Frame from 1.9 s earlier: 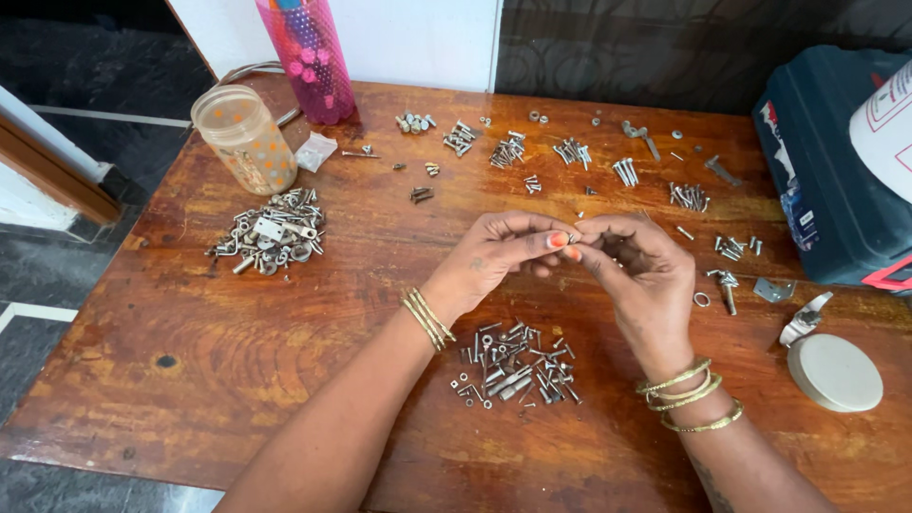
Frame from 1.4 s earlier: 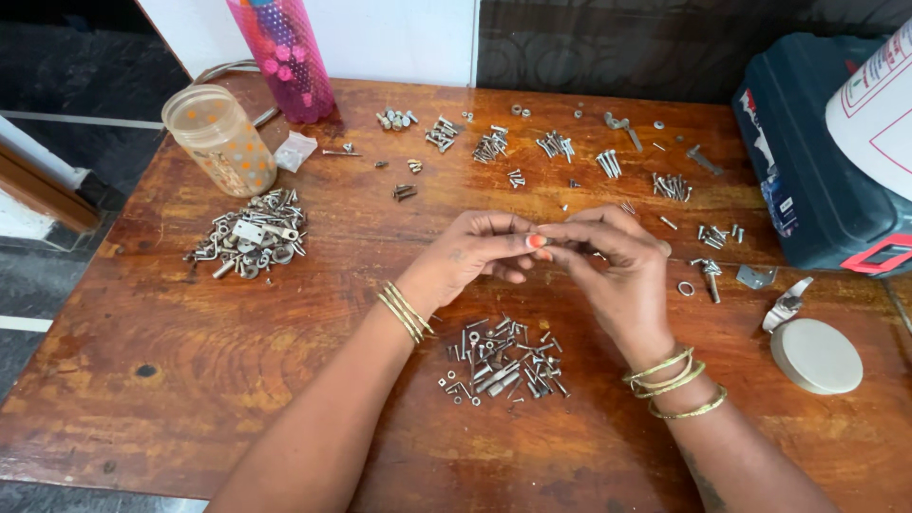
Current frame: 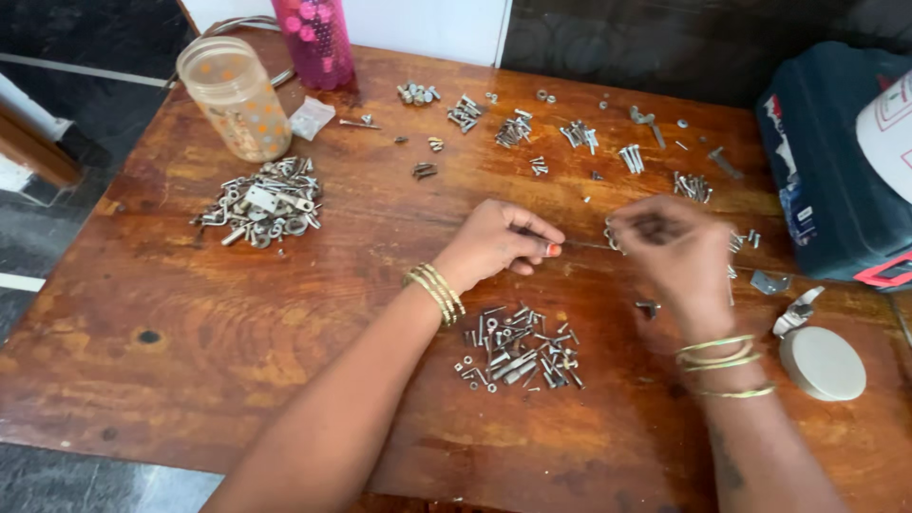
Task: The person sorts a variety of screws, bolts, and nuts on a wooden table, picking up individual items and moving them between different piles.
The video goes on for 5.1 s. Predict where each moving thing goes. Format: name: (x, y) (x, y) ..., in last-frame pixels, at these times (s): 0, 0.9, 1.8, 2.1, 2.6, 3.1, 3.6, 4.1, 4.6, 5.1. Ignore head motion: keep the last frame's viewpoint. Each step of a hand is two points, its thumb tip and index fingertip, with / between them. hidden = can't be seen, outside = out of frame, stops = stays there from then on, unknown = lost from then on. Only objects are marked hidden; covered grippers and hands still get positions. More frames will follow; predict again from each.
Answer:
tiny dark screw: (613, 224) (550, 193) stops
small thin silver screw: hidden hidden hidden hidden (555, 313) (629, 268) (738, 188) (703, 191) (644, 208) (615, 218)
slim steel screw: hidden hidden hidden hidden hidden (579, 336) (590, 344) (612, 254) (594, 220) (591, 220)
left hand: (540, 249)/(556, 238) (535, 254)/(543, 250) (550, 262)/(552, 254) (544, 297)/(545, 284) (536, 306)/(535, 290) (566, 332)/(567, 318) (584, 342)/(583, 336) (602, 258)/(625, 242) (581, 221)/(602, 207) (582, 215)/(595, 217)
right hand: (619, 228)/(619, 215) (549, 192)/(548, 184) (585, 229)/(578, 215) (574, 311)/(559, 299) (566, 327)/(557, 316) (633, 284)/(628, 269) (748, 190)/(758, 175) (712, 200)/(715, 169) (660, 211)/(647, 196) (634, 218)/(618, 211)

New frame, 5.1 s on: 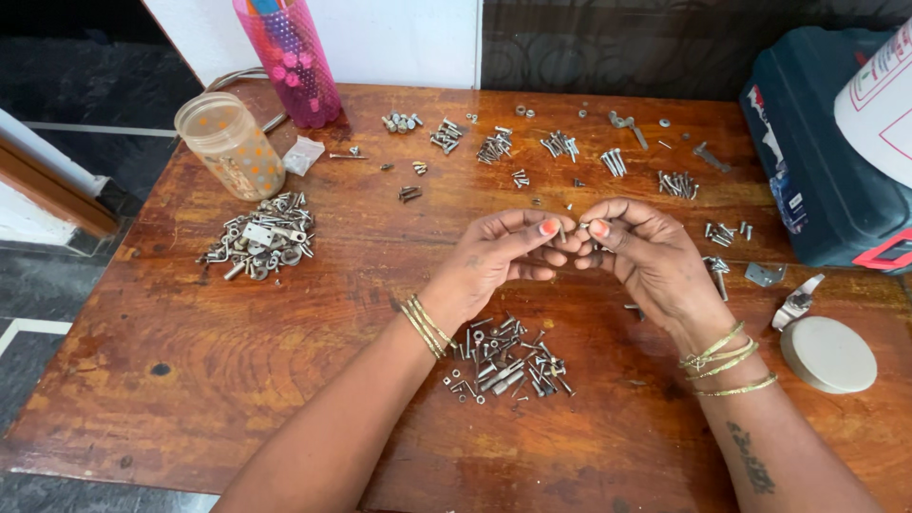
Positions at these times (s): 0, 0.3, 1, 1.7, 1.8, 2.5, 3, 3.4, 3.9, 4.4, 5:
small thin silver screw: (586, 225) (578, 229) (575, 220) (591, 211) (592, 208) (580, 220) (583, 234) (571, 242) (565, 239) (600, 219) (750, 206)
slim steel screw: (560, 229) (560, 230) (563, 237) (572, 241) (571, 241) (565, 246) (551, 239) (544, 236) (545, 231) (547, 239) (546, 245)
left hand: (549, 225)/(566, 226) (546, 222)/(562, 225) (551, 227)/(557, 231) (561, 239)/(568, 229) (560, 239)/(567, 229) (554, 243)/(560, 234) (537, 239)/(544, 229) (534, 238)/(539, 231) (535, 236)/(539, 229) (537, 239)/(543, 230) (537, 248)/(543, 238)
right hand: (603, 224)/(588, 219) (597, 230)/(584, 221) (602, 223)/(591, 213) (624, 216)/(612, 204) (625, 214)/(611, 203) (609, 219)/(596, 217) (599, 230)/(590, 218) (582, 239)/(577, 228) (573, 234)/(560, 221) (616, 217)/(608, 199) (771, 197)/(770, 179)

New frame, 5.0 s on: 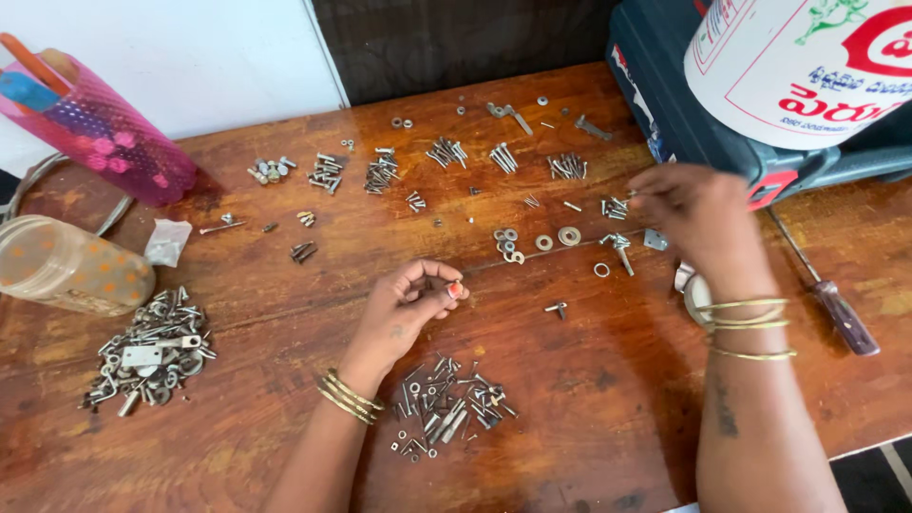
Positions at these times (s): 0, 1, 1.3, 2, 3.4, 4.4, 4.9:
small thin silver screw: (631, 197) (482, 215) stops
slim steel screw: (460, 288) (454, 290) (454, 290) (450, 279) (439, 268) (554, 170) (562, 175)
left hand: (452, 293)/(456, 279) (449, 296)/(452, 285) (449, 295)/(451, 285) (438, 281)/(450, 268) (426, 269)/(429, 265) (447, 287)/(452, 269) (445, 289)/(449, 269)
right hand: (644, 195)/(640, 179) (487, 211)/(478, 211) (505, 197)/(496, 194) (466, 227)/(462, 216) (448, 269)/(442, 257) (554, 158)/(554, 149) (571, 173)/(569, 167)

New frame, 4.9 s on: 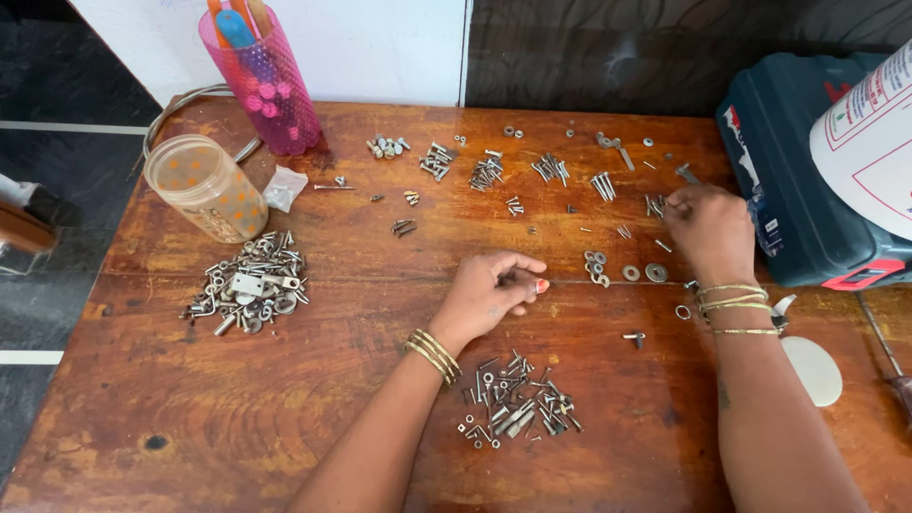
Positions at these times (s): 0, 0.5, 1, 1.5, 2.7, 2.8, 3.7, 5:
short silver screw: hidden hidden hidden (542, 339) (569, 279) (562, 275) (538, 267) (538, 272)
right hand: (676, 208)/(676, 202) (628, 221)/(626, 207) (557, 281)/(550, 262) (546, 341)/(535, 324) (584, 283)/(576, 270) (583, 278)/(573, 263) (593, 258)/(589, 245) (534, 344)/(529, 335)

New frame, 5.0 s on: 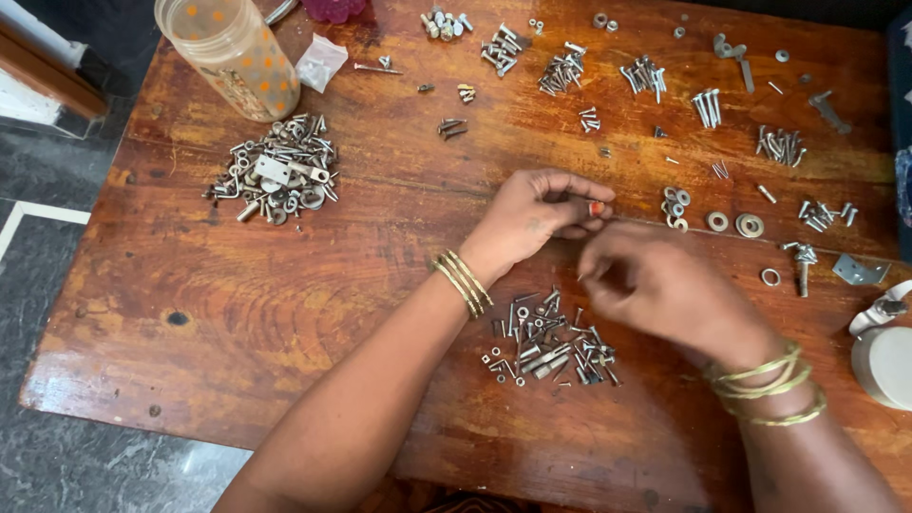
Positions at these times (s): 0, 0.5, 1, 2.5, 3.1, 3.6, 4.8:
short silver screw: (604, 207) (610, 208) (610, 215) (608, 157) stops
short silver screw: hidden (623, 208) (617, 214) (596, 204) (594, 205) (590, 209) (614, 154)
left hand: (588, 209)/(603, 195) (594, 205)/(618, 192) (592, 214)/(609, 193) (583, 211)/(593, 190) (577, 217)/(592, 182) (576, 211)/(586, 161) (572, 212)/(587, 172)
right hand: (585, 289)/(581, 279) (643, 214)/(641, 195) (633, 216)/(629, 189) (618, 153)/(609, 146) (637, 150)/(617, 137) (600, 212)/(591, 190) (648, 156)/(648, 144)

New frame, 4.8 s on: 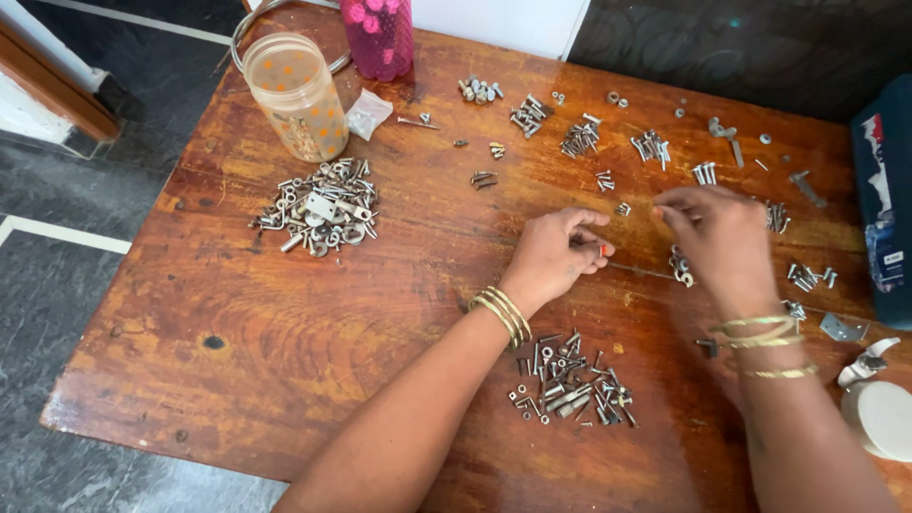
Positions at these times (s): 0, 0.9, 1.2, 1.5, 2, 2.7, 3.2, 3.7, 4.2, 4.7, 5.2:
small round-head screw: hidden (606, 352) (639, 278) (644, 268) (642, 259) (622, 224) (630, 248) (634, 257) (636, 259) (640, 244) (645, 244)
small steel screw: hidden hidden hidden hidden hidden (584, 329) (636, 266) (643, 261) (647, 264) (664, 249) (661, 254)
left hand: (592, 255)/(605, 221) (612, 269)/(624, 254) (618, 265)/(625, 265) (619, 268)/(628, 267) (625, 265)/(637, 264) (617, 238)/(612, 228) (617, 253)/(625, 244) (617, 265)/(627, 250) (621, 266)/(629, 249) (625, 251)/(637, 242) (630, 248)/(640, 255)
right hand: (661, 210)/(660, 200) (611, 357)/(598, 340) (652, 289)/(650, 269) (659, 274)/(668, 241) (658, 274)/(663, 236) (603, 338)/(589, 322) (655, 283)/(646, 262) (647, 276)/(646, 254) (651, 277)/(655, 254) (680, 256)/(673, 239) (679, 255)/(660, 236)

